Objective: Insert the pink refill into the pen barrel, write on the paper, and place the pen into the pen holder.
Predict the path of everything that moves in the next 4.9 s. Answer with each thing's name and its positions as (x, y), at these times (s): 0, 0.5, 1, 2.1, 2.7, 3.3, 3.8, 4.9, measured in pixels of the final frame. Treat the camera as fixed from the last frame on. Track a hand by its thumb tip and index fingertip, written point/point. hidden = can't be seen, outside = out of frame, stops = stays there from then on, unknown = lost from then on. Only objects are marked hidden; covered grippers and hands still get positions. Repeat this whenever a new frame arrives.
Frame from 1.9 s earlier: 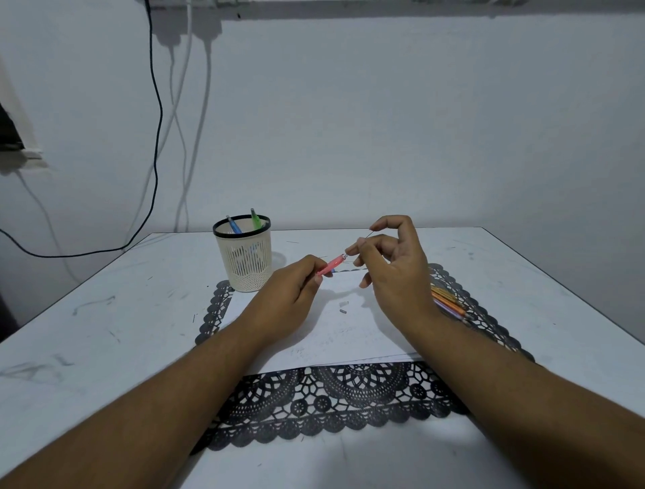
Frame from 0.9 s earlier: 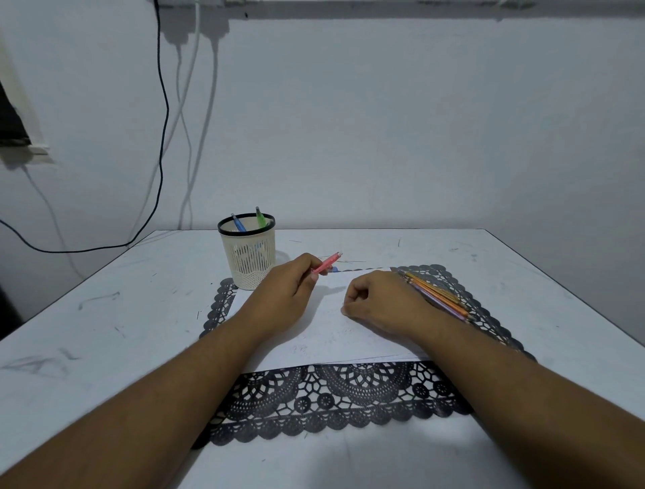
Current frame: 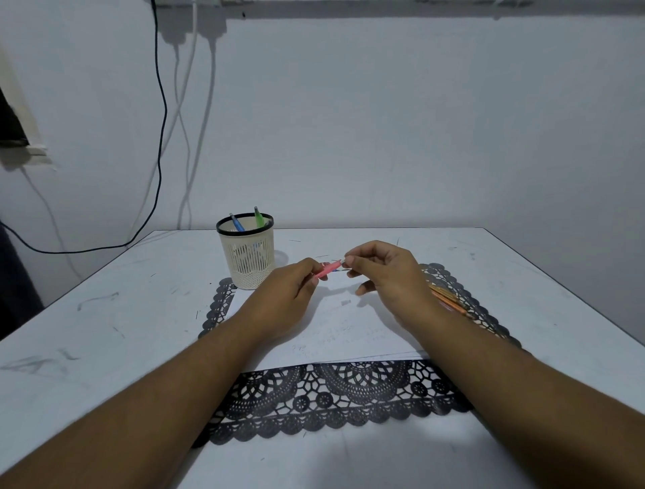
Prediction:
pink mechanical pencil: (319, 274) (319, 274) (321, 274) (316, 278) (319, 282) (322, 280) (361, 258) (364, 264)
pink pencil's clear end cap: (346, 302) (346, 302) (346, 302) (344, 303) (346, 271) (343, 270) (380, 220) hidden
left hand: (316, 276)/(325, 277) (315, 276)/(325, 276) (316, 276)/(327, 275) (310, 277)/(318, 280) (311, 280)/(320, 283) (315, 279)/(325, 281) (332, 299)/(334, 300) (335, 295)/(333, 301)
right hand: (349, 260)/(348, 260) (348, 260)/(348, 263) (351, 257)/(348, 260) (344, 298)/(343, 302) (351, 266)/(345, 267) (347, 266)/(342, 265) (368, 223)/(362, 228) (392, 228)/(389, 251)

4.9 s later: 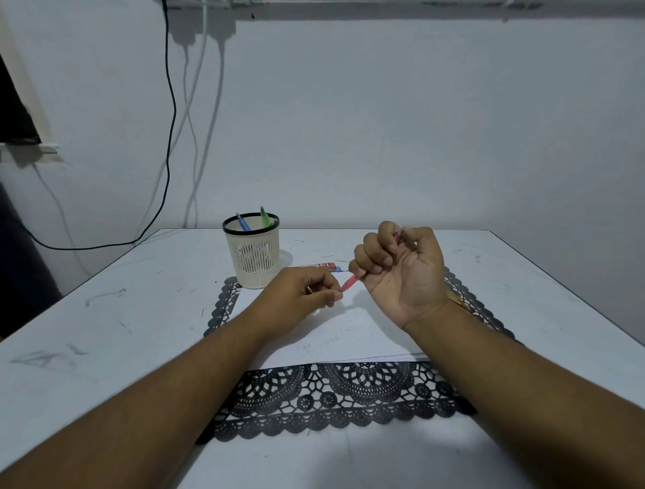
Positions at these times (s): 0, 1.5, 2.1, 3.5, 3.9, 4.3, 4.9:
left hand: (339, 295)/(337, 301) (344, 301)/(342, 305) (339, 292)/(335, 297) (342, 297)/(339, 301) (340, 297)/(339, 300) (343, 299)/(341, 302) (349, 309)/(343, 312)
right hand: (398, 229)/(394, 253) (396, 232)/(398, 255) (399, 231)/(394, 247) (398, 232)/(403, 252) (398, 231)/(404, 251) (397, 231)/(405, 249) (371, 225)/(368, 247)

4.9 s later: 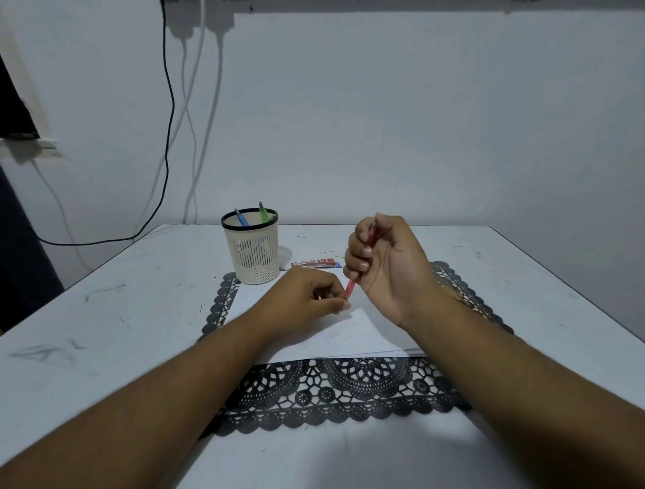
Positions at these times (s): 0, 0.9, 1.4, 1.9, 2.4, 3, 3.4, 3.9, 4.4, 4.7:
pink mechanical pencil: (363, 258) (368, 259) (368, 258) (369, 260) (377, 259) stops
left hand: (348, 305)/(342, 307) (347, 300)/(341, 302) (344, 299)/(340, 300) (345, 301)/(340, 302) (343, 294)/(343, 294) stops
right hand: (370, 220)/(367, 242) (386, 223)/(390, 244) (389, 224)/(392, 245) (390, 225)/(393, 246) (410, 221)/(407, 243) (414, 224)/(409, 243) (407, 227)/(409, 246) (406, 226)/(409, 245) (411, 222)/(408, 244) (404, 226)/(407, 245)

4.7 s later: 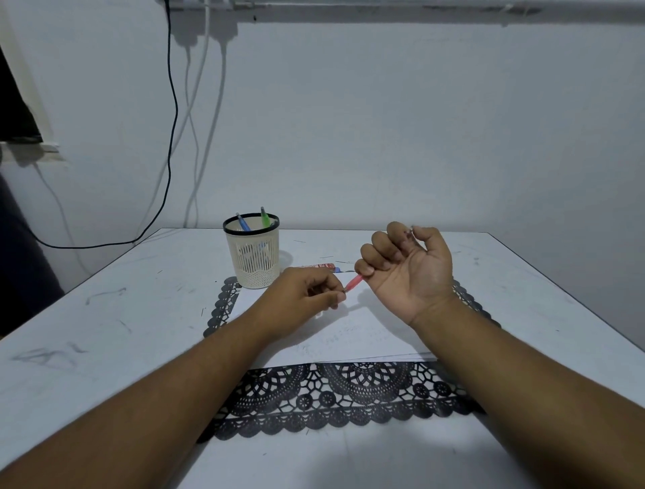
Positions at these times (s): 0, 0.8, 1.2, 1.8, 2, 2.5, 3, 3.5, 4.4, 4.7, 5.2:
pink mechanical pencil: (376, 262) (379, 262) (373, 253) (324, 303) (308, 303) (293, 307) (295, 306) (299, 304) (306, 300) stops
pink pencil's clear end cap: (410, 232) (413, 232) (404, 223) (363, 275) (335, 266) (319, 272) (320, 269) (323, 266) stops
left hand: (342, 297)/(342, 299) (342, 301)/(345, 299) (337, 290)/(340, 291) (299, 279)/(288, 303) (297, 276)/(279, 299) (296, 267)/(281, 295) stops
right hand: (404, 232)/(407, 251) (408, 230)/(409, 248) (372, 237)/(369, 243) (291, 336)/(288, 333) (281, 338)/(277, 333) (268, 339)/(266, 333) (269, 339)/(271, 333) (272, 336)/(277, 331) (280, 330)/(288, 328) stops

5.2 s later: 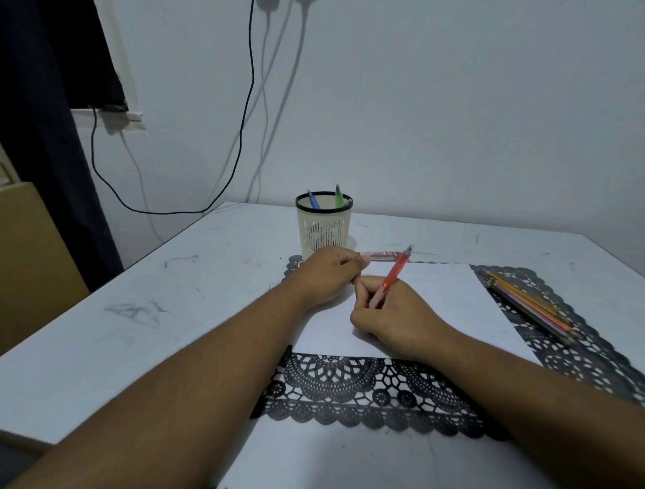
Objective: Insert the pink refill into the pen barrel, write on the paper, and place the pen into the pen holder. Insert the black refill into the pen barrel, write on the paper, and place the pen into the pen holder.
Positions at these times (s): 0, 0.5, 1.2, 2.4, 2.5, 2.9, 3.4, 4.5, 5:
pink mechanical pencil: (384, 287) (421, 271) (439, 146) (345, 196) stops
black mechanical pencil: (529, 315) (529, 315) (529, 315) (529, 315) (529, 315) (529, 315) (529, 315) (507, 310) (450, 291)
pink pencil's clear end cap: (409, 249) (468, 255) (487, 117) (345, 185) stops
left hand: (368, 253)/(350, 279) (368, 261)/(353, 284) (313, 212)/(308, 224) (335, 216)/(288, 170) (341, 198)/(322, 181) (389, 279)/(373, 291) (395, 283)/(374, 292) (394, 284)/(375, 293) (426, 283)/(420, 258)
right hand: (356, 316)/(369, 315) (385, 283)/(380, 280) (416, 151)/(421, 150) (383, 187)/(379, 188) (394, 225)/(398, 232) (403, 295)/(419, 309) (512, 305)/(527, 279) (490, 305)/(511, 297) (443, 285)/(449, 288)

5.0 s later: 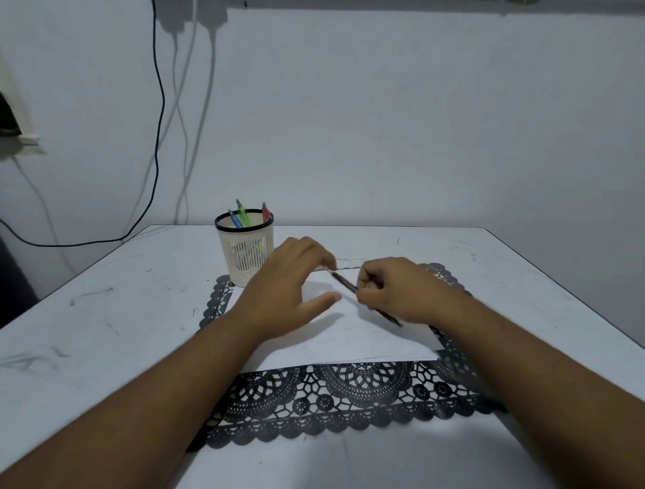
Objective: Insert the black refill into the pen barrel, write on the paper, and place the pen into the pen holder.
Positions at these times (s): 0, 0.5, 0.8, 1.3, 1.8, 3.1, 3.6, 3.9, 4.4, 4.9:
black mechanical pencil: (363, 296) (309, 296) (307, 294) (304, 294) (301, 293) (297, 295) (317, 317) (322, 313) (313, 316) (313, 316)
black pencil's small eraser plug: hidden hidden hidden hidden (332, 293) (345, 308) stops
left hand: (338, 292)/(334, 269) (316, 300)/(317, 293) (314, 295)/(313, 296) (315, 295)/(314, 297) (313, 294)/(311, 296) (312, 295)/(311, 298) (326, 315)/(333, 310) (324, 314)/(330, 303) (310, 302)/(318, 302) (310, 303)/(319, 301)
right hand: (357, 292)/(362, 294) (336, 295)/(335, 297) (342, 289)/(341, 286) (340, 294)/(339, 298) (346, 291)/(346, 297) (344, 305)/(349, 310) (349, 302)/(349, 307) (346, 272)/(345, 277) (319, 267)/(314, 260) (334, 266)/(336, 265)

